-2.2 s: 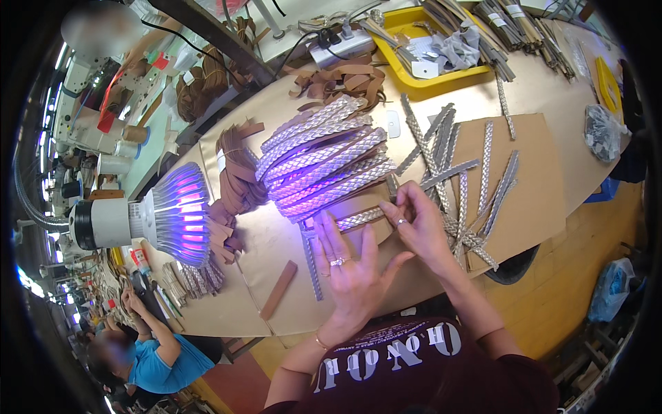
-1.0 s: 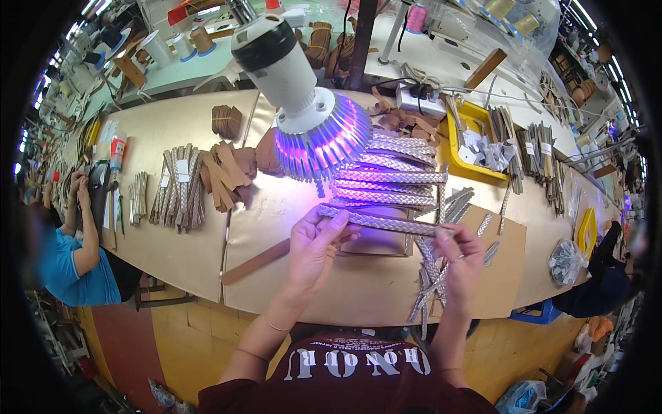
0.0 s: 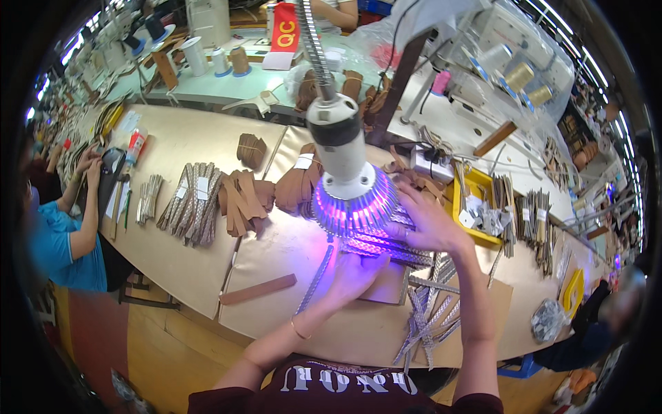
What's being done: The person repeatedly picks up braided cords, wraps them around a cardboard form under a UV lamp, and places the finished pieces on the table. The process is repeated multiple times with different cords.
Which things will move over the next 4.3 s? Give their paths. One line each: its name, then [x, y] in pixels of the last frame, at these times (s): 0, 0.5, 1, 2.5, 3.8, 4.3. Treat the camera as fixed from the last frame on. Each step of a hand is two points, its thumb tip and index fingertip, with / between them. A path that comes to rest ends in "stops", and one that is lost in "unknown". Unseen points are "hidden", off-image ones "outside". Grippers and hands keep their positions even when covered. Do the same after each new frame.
bundle of metallic braided strips: [385, 230] [394, 215] [393, 230] [309, 287] stops
crumpled grey-white scraps: [489, 218] [489, 218] [489, 218] [468, 208] [512, 186] [480, 188]
left hand: [385, 263]/[367, 240] [413, 229]/[401, 204] [389, 214]/[395, 207] [281, 264]/[297, 239] [286, 265]/[301, 245] [287, 266]/[302, 249]
right hand: [385, 227]/[397, 186] [407, 230]/[412, 193] [387, 258]/[416, 200] [458, 213]/[462, 209] [512, 183]/[516, 180] [459, 226]/[466, 222]

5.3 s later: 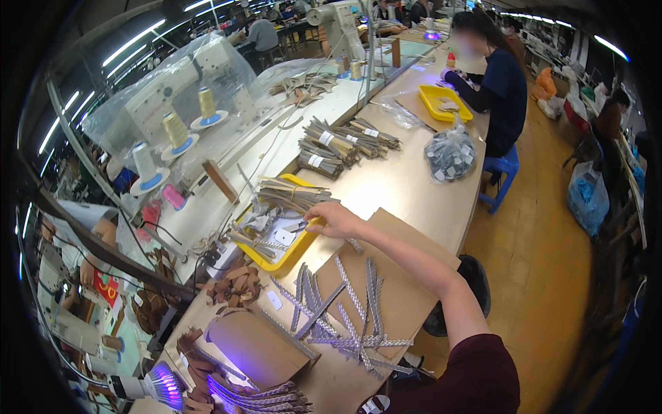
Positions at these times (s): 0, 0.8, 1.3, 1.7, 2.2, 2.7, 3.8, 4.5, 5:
bundle of metallic braided strips: [259, 398] [246, 410] outside outside hidden hidden outside outside [313, 409]
yellow tray with a few small pieces: [445, 103] [445, 103] [446, 104] [437, 105] [397, 118] stops
yellow rubber band: hidden hidden hidden hidden hidden hidden [319, 289] [238, 396] outside
left hand: [227, 396]/[225, 376] outside/[210, 399] outside outside [198, 383]/[204, 373] [204, 382]/[210, 372] outside/[237, 409] outside/[292, 393] [315, 413]/[303, 386]
right hand: [310, 228]/[309, 217] [425, 125]/[433, 121] [438, 114]/[444, 112] [430, 115]/[434, 108] [400, 140]/[398, 133] [429, 125]/[428, 119] [316, 282]/[318, 273] outside/[231, 386] outside

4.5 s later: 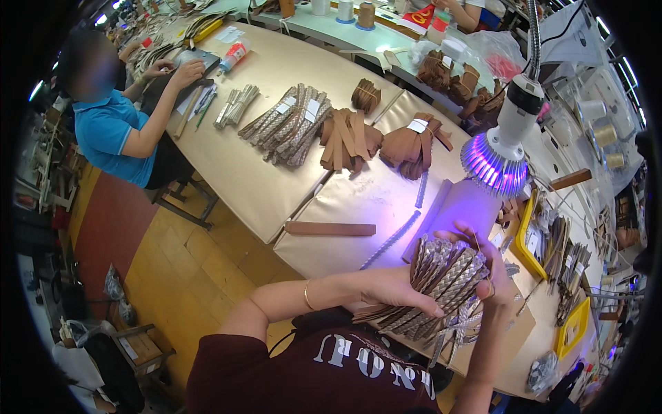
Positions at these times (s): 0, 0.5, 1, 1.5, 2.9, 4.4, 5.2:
bundle of metallic braided strips: [439, 287] [426, 309] [426, 321] [428, 322] [405, 241] [345, 214] [404, 259]
yellow rubber band: [480, 252] [427, 302] [432, 321] [430, 321] [382, 271] [341, 215] [402, 269]
small white paper label: hidden hidden hidden hidden hidden [512, 269] [429, 252]
left hand: [440, 317]/[458, 294] [431, 318]/[447, 293] [427, 341]/[447, 321] [420, 337]/[435, 316] [402, 287]/[416, 262] [333, 239]/[346, 205] [400, 292]/[407, 276]
right hand: [486, 294]/[454, 219] [403, 274]/[384, 244] [449, 312]/[449, 250] [430, 309]/[428, 292] [416, 307]/[424, 296] [509, 275]/[513, 275] [448, 263]/[448, 249]

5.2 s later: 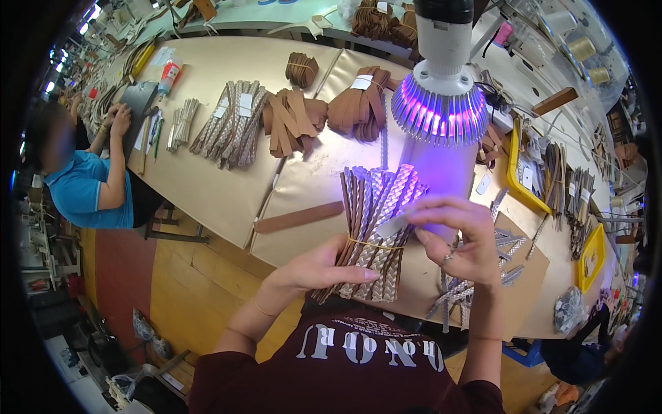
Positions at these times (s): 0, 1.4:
bundle of metallic braided strips: [374, 234] [261, 214]
yellow rubber band: [374, 245] [251, 223]
small white paper label: [392, 226] [266, 217]
left hand: [375, 273]/[384, 251] [262, 244]/[260, 208]
right hand: [419, 232]/[414, 217] [406, 236]/[405, 202]

